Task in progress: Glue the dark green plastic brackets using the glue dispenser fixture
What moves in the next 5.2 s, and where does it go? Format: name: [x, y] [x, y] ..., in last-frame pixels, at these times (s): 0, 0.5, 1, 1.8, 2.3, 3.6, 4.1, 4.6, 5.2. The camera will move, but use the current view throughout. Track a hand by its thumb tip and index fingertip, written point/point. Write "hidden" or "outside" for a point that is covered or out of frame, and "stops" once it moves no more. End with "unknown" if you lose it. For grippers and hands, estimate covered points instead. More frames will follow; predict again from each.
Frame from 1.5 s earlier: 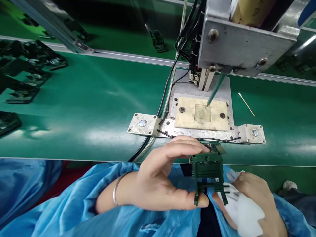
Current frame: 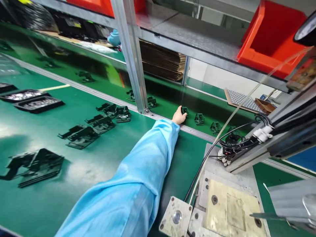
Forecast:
dark green plastic bracket: [184, 111] [191, 113] stops
dark green plastic bracket: [152, 102] [162, 124] [184, 167] [247, 221] [239, 202] stops
left hand: [188, 110]/[185, 105] [164, 99]/[163, 97] [198, 164]/[186, 163] [267, 235]/[252, 206] [251, 225]/[240, 185] [185, 194]/[179, 186] [187, 197]/[180, 187] stops

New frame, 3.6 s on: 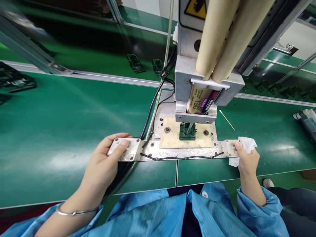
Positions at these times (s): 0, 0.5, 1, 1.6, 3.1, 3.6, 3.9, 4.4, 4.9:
dark green plastic bracket: [188, 131] [188, 131] [188, 131] [188, 131] [188, 131] [188, 131] [188, 129] [182, 156] [195, 193]
white wiping cloth: [246, 147] [246, 147] [246, 146] [246, 146] [246, 146] [247, 147] [246, 147] [250, 149] [220, 215]
right hand: [234, 142]/[238, 143] [235, 142]/[239, 143] [235, 143]/[239, 142] [234, 142]/[240, 141] [235, 142]/[240, 141] [235, 143]/[240, 142] [235, 143]/[239, 143] [240, 145]/[244, 145] [209, 212]/[214, 222]

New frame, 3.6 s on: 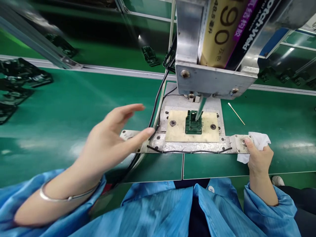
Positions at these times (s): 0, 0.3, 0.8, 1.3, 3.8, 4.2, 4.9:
dark green plastic bracket: [194, 122] [194, 122] [188, 150] [200, 189] [132, 52] stops
dark green plastic bracket: [62, 46] [62, 46] [62, 46] [62, 46] [110, 90] [177, 146] [194, 121]
white wiping cloth: [258, 142] [257, 143] [261, 144] [227, 212] hidden [261, 150] [261, 150]
right hand: [244, 138]/[249, 137] [244, 138]/[249, 138] [250, 141]/[254, 141] [216, 209]/[221, 219] unknown

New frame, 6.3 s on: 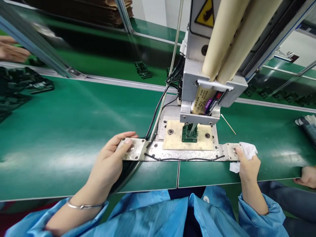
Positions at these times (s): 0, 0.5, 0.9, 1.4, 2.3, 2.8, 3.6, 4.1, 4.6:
dark green plastic bracket: [190, 133] [190, 133] [190, 133] [190, 133] [190, 133] [190, 133] [190, 133] [190, 133] [190, 140]
left hand: [135, 139]/[135, 134] [135, 138]/[135, 135] [136, 139]/[135, 136] [136, 139]/[135, 136] [136, 139]/[135, 136] [137, 139]/[135, 136] [136, 139]/[135, 135] [168, 139]/[162, 117] [197, 139]/[194, 135]

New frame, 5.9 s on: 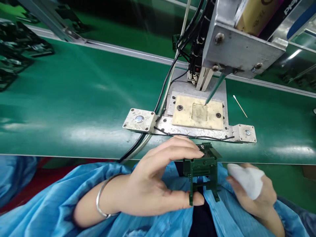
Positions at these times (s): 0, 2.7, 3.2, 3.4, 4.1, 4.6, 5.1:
dark green plastic bracket: [202, 171] [150, 30] stops
dark green plastic bracket: [70, 18] [123, 78] [195, 125] [201, 113] [200, 109] stops
white wiping cloth: [248, 179] [258, 141] [261, 143] [261, 142] [258, 135] [255, 134] [255, 134]
left hand: [201, 202]/[208, 159] [134, 75]/[132, 80] [198, 126]/[192, 113] [206, 117]/[202, 106] unknown
right hand: [237, 178]/[240, 183] [252, 132]/[254, 134] [256, 137]/[253, 140] [255, 137]/[253, 140] [249, 129]/[252, 130] [245, 128]/[249, 128] [244, 128]/[249, 128]

